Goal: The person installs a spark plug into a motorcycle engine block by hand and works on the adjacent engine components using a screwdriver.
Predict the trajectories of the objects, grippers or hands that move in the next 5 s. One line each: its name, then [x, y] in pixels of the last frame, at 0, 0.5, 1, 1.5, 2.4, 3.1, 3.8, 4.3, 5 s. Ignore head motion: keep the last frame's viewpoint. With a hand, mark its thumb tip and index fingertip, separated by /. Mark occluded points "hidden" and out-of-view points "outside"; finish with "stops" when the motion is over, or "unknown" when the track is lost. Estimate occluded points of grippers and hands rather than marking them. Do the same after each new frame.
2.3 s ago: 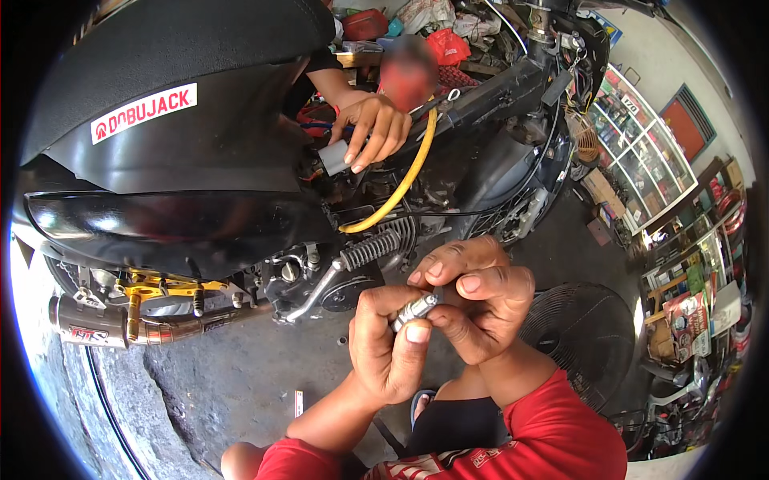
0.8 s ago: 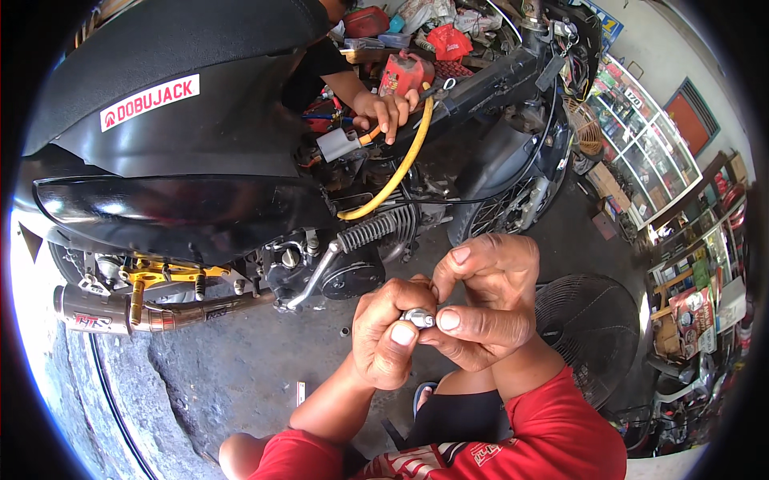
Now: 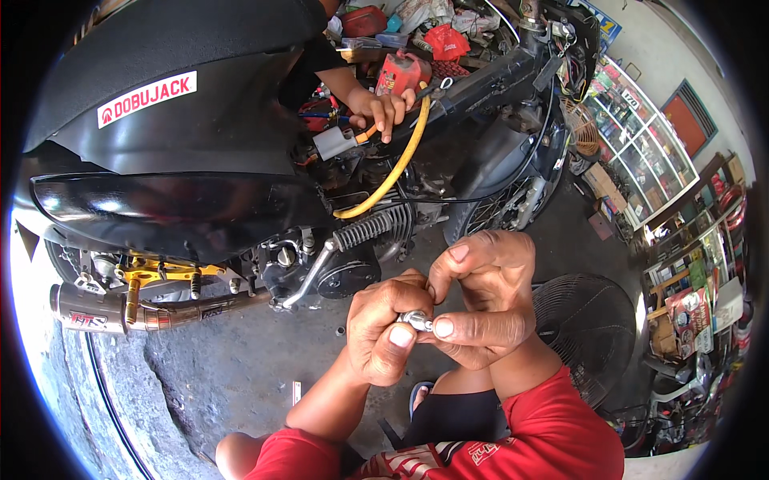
spark plug: [416, 320] [418, 318] [419, 316] [408, 318] [409, 321] [412, 318] [417, 320] [415, 318] [394, 310]
left hand: [410, 326]/[428, 315] [413, 332]/[423, 315] [415, 326]/[427, 312] [390, 322]/[421, 323] [396, 329]/[423, 323] [403, 323]/[426, 316] [405, 324]/[431, 318] [402, 324]/[428, 318] [404, 331]/[396, 291]
right hand: [423, 323]/[432, 329] [423, 319]/[436, 326] [424, 320]/[438, 323] [416, 327]/[441, 317] [405, 333]/[422, 332] [407, 327]/[423, 334] [413, 331]/[432, 337] [417, 324]/[434, 329] [419, 318]/[442, 323]

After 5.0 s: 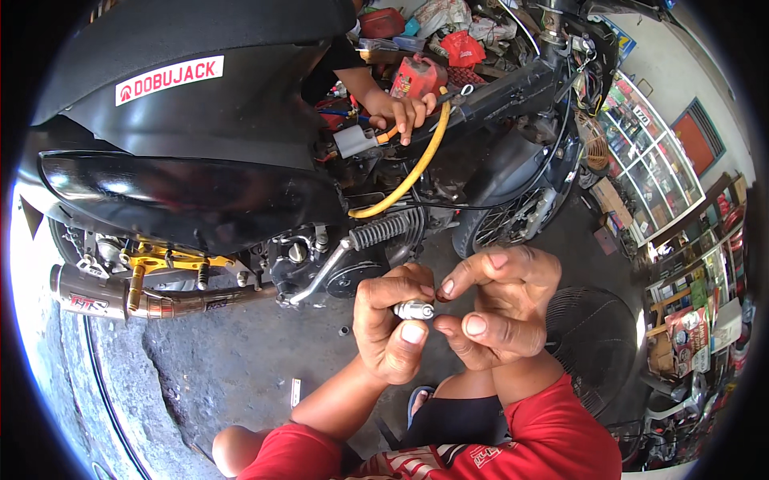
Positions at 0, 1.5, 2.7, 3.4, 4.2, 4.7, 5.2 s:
spark plug: [412, 311] [402, 329] [485, 233] [443, 226] [437, 222] stops
left hand: [421, 332]/[415, 292] [426, 347]/[398, 309] [380, 275]/[339, 205] [403, 258]/[388, 226] stops
right hand: [436, 320]/[463, 325] [411, 346]/[443, 310] [489, 244]/[509, 236] [438, 232]/[456, 231] [432, 226]/[450, 224] [429, 223]/[442, 216] [431, 226]/[441, 220]

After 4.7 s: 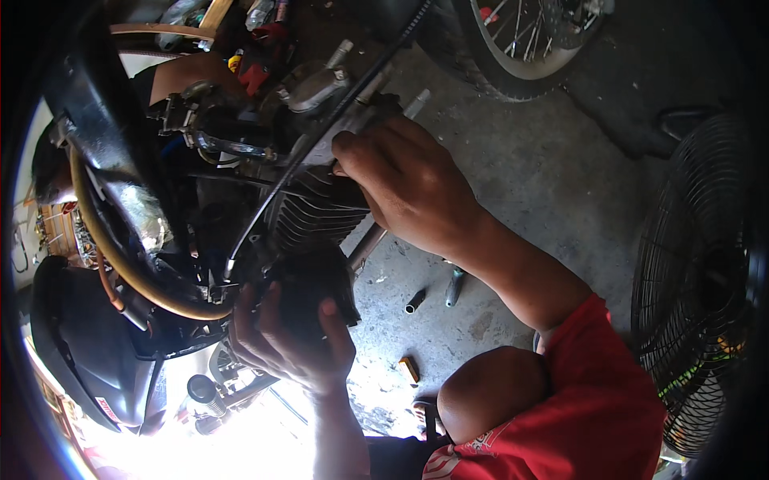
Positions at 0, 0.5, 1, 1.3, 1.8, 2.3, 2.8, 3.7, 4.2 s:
right hand: [350, 168]/[343, 151] [360, 168]/[352, 155] [364, 167]/[362, 165] [369, 165]/[353, 163] [366, 164]/[350, 151] [345, 172]/[352, 150] [379, 168]/[363, 155] [368, 168]/[354, 163] [357, 171]/[347, 165]

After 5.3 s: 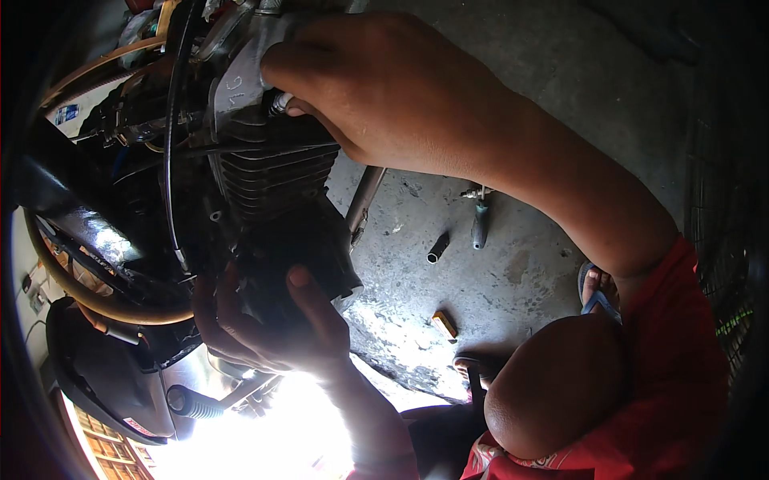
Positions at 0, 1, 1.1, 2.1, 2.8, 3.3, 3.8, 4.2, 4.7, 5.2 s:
right hand: [313, 95]/[305, 79] [330, 107]/[308, 89] [329, 108]/[310, 91] [282, 111]/[296, 83] [312, 106]/[324, 86] [297, 108]/[325, 83] [304, 108]/[329, 77] [291, 107]/[335, 83] [310, 98]/[339, 79] [288, 103]/[328, 78]

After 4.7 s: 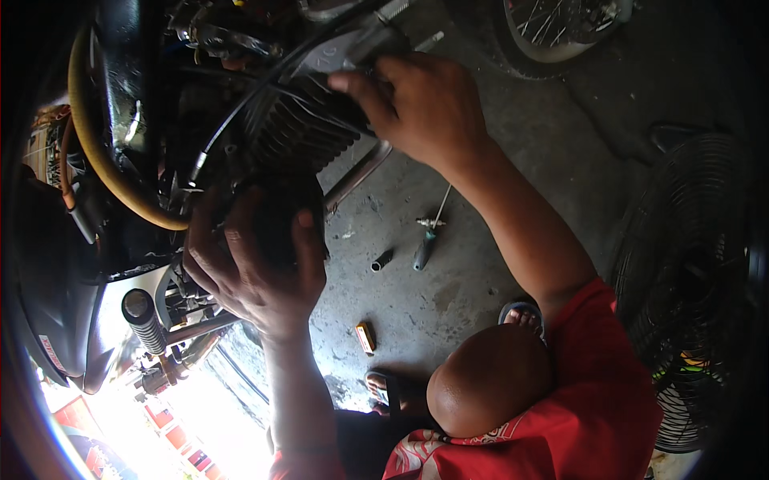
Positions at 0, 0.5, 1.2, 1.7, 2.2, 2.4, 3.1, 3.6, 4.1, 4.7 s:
dark metal spark plug socket: [382, 260] [382, 260] [382, 260] [382, 260] [382, 260] [382, 260] [395, 258] [413, 77] [375, 76] [375, 78]
left hand: [305, 205]/[252, 185] [303, 206]/[251, 190] [306, 205]/[256, 187] [305, 207]/[262, 187] [306, 208]/[263, 188] [303, 211]/[261, 191] [404, 263]/[401, 252] [413, 81]/[426, 86] [373, 95]/[411, 78] [360, 89]/[402, 62]
right hand: [361, 87]/[388, 84] [353, 82]/[390, 80] [362, 88]/[385, 88] [369, 87]/[398, 98] [380, 82]/[398, 82] [367, 73]/[383, 71] [384, 104]/[397, 85] [469, 108]/[455, 87] [421, 89]/[405, 72] [404, 89]/[398, 60]

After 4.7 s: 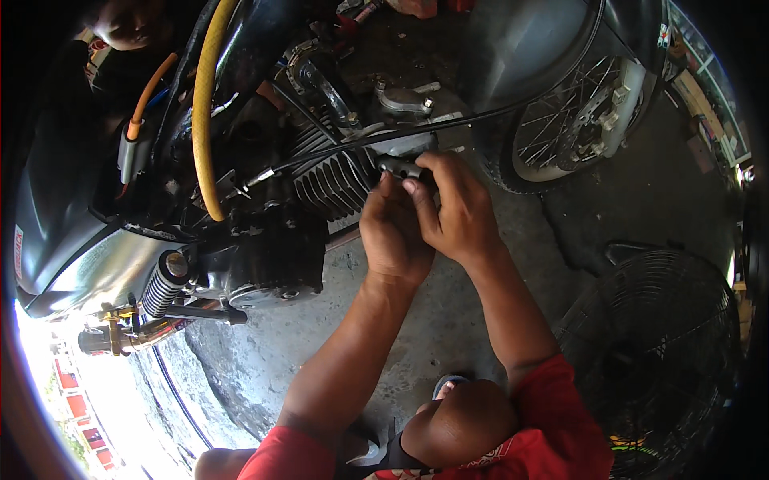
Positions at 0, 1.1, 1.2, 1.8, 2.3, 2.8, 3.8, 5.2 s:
dark metal spark plug socket: [401, 168] [406, 167] [403, 168] [425, 156] [415, 167] [412, 161] [405, 165] [411, 169]
left hand: [386, 172]/[422, 161] [283, 320]/[289, 312] [304, 303]/[306, 288] [326, 296]/[318, 278] [329, 302]/[318, 281] stops
right hand: [418, 183]/[423, 161] [415, 160]/[427, 156] [409, 171]/[424, 157] [421, 156]/[437, 141] [411, 161]/[432, 147] [422, 156]/[439, 143] [422, 157]/[436, 153] [410, 170]/[429, 162]

